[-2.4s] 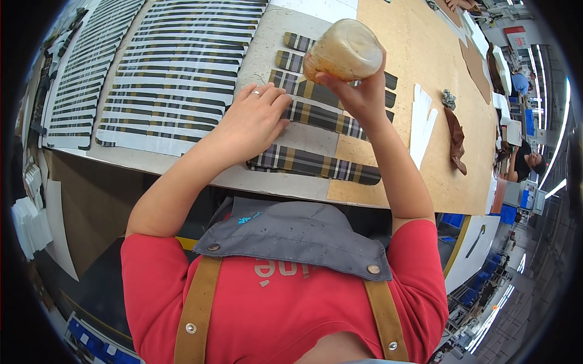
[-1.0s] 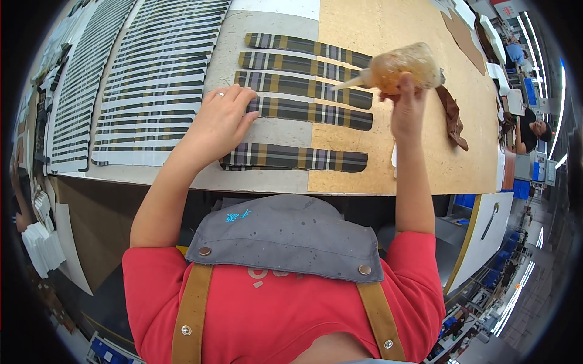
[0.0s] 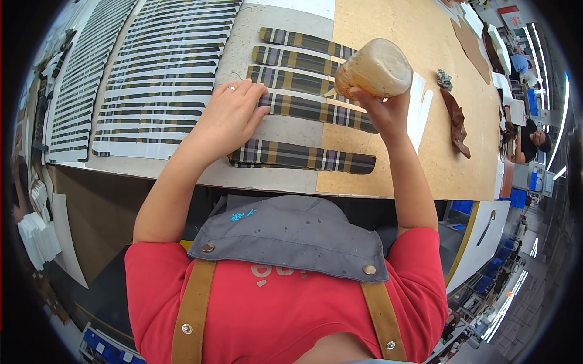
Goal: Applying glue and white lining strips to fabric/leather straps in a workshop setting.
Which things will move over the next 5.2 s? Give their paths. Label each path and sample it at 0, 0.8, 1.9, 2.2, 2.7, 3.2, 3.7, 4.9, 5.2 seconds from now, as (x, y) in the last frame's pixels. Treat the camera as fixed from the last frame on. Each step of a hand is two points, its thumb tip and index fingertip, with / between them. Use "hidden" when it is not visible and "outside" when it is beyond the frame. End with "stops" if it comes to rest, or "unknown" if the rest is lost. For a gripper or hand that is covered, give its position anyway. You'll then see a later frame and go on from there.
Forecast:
glue squeeze bottle: (373, 73) (384, 72) (348, 71) (385, 87) (425, 111) (401, 94) (335, 76) (461, 112) (440, 98)
left hand: (263, 110)/(263, 92) (261, 112)/(263, 96) (255, 134)/(257, 118) (252, 130)/(254, 116) (247, 129)/(250, 115) (249, 126)/(252, 114) (252, 126)/(253, 117) (251, 123)/(250, 116) (247, 147)/(250, 138)
right hand: (345, 93)/(385, 54) (392, 73)/(382, 64) (316, 103)/(358, 51) (355, 108)/(393, 71) (402, 117)/(435, 99) (399, 101)/(404, 82) (303, 107)/(340, 60) (479, 128)/(458, 100) (472, 117)/(438, 83)

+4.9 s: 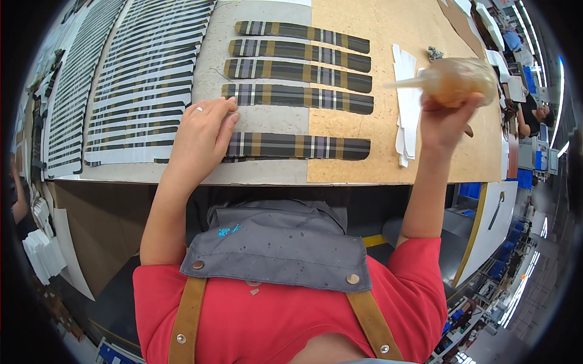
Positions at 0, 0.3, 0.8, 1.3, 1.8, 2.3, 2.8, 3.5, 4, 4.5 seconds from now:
glue squeeze bottle: (455, 82) (427, 68) (244, 87) (273, 96) (357, 113) (418, 133) (371, 118) (304, 116) (375, 131) (455, 125)
left hand: (232, 117)/(232, 110) (230, 142)/(232, 132) (231, 171)/(232, 159) (231, 168)/(232, 156) (227, 162)/(226, 157) (220, 159)/(221, 155) (222, 158)/(223, 153) unknown
right hand: (477, 96)/(451, 70) (467, 82)/(425, 53) (237, 114)/(255, 64) (255, 143)/(279, 71) (327, 141)/(364, 85) (391, 144)/(419, 112) (373, 129)/(381, 86) (279, 165)/(312, 77) (341, 162)/(381, 97) (475, 135)/(447, 102)

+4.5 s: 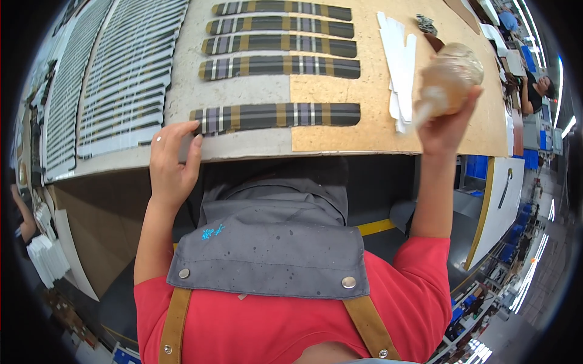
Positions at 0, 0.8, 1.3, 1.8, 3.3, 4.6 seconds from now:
glue squeeze bottle: (449, 80) (451, 133) stops
left hand: (196, 138)/(195, 126) (337, 71)/(347, 61) (372, 79)/(378, 60) (379, 72)/(377, 64) (388, 37)/(374, 30) (394, 16)/(389, 55)
right hand: (474, 93)/(440, 64) (381, 61)/(391, 63) (383, 56)/(387, 62) (512, 121)/(508, 114) (475, 93)/(478, 95) (408, 40)/(405, 42)

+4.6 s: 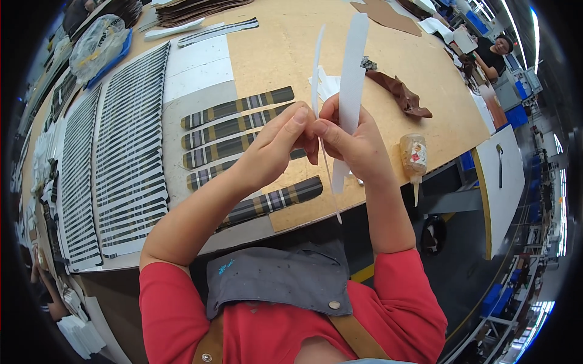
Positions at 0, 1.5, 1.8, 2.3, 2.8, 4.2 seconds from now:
white lining strip: (316, 109) (197, 134) (226, 161) (243, 209) (246, 211) (244, 214)
white lining strip: (348, 102) (450, 135) (322, 134) (281, 179) (282, 185) (276, 196)
white lining strip: (350, 96) (453, 146) (322, 134) (279, 178) (280, 184) (276, 194)
left hand: (303, 103)/(314, 135) (178, 126)/(187, 130) (261, 168)/(258, 152) (207, 220)/(202, 215) (213, 219)/(208, 215) (250, 244)/(244, 223)
right hand: (318, 122)/(322, 118) (483, 120)/(473, 118) (307, 154)/(305, 137) (275, 193)/(282, 191) (276, 196)/(285, 192) (280, 199)/(287, 193)

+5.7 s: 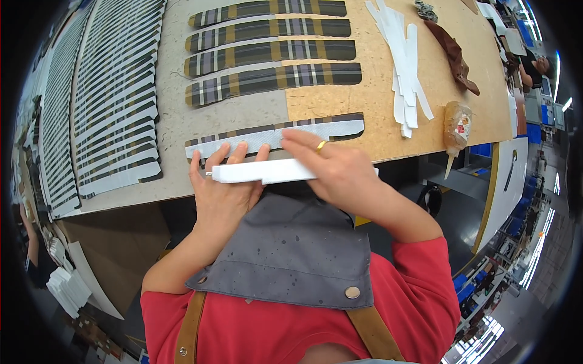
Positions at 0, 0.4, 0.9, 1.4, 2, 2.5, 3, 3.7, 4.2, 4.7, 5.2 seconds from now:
white lining strip: (291, 170) (358, 149) (348, 134) (299, 173) (314, 88) (265, 83) (266, 89) (266, 88) (274, 87) stops
white lining strip: (291, 170) (358, 149) (348, 134) (299, 173) (314, 88) (288, 71) (304, 71) (302, 74) (302, 76) (354, 68) (351, 71)
left hand: (259, 179)/(264, 150) (254, 180)/(262, 151) (246, 175)/(258, 148) (257, 176)/(268, 146) (269, 141)/(264, 104) (223, 78)/(226, 73) (215, 97)/(210, 92) (219, 96)/(211, 88) (273, 124)/(276, 95) (275, 127)/(275, 96) (276, 124)/(282, 91)
right hand: (308, 171)/(293, 145) (367, 154)/(358, 131) (351, 144)/(342, 121) (313, 172)/(292, 149) (327, 104)/(329, 106) (292, 84)/(304, 87) (301, 78)/(312, 78) (302, 81)/(309, 76) (299, 84)/(311, 78) (353, 78)/(361, 75) (352, 75)/(360, 72)

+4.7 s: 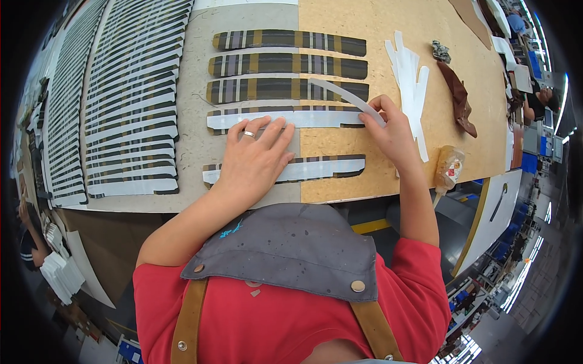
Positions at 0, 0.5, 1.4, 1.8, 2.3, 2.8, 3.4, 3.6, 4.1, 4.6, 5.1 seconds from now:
white lining strip: (364, 106) (362, 109) (352, 122) (396, 113) (280, 76) (276, 94) (277, 93) (277, 93) (279, 94) (290, 95) (289, 94)
left hand: (286, 155)/(290, 127) (288, 152)/(297, 123) (259, 160)/(261, 129) (212, 118)/(226, 106) (244, 95)/(250, 59) (225, 89)/(221, 84) (231, 91)/(227, 84) (231, 92)/(229, 85) (231, 98)/(233, 83) (268, 132)/(269, 100) unknown
right hand: (363, 116)/(370, 113) (362, 113)/(369, 111) (364, 137)/(366, 134) (392, 117)/(387, 111) (303, 77)/(298, 76) (308, 88)/(318, 90) (307, 89)/(319, 91) (307, 89)/(319, 90) (307, 89)/(318, 90) (351, 92)/(360, 82) (372, 94)/(376, 91)

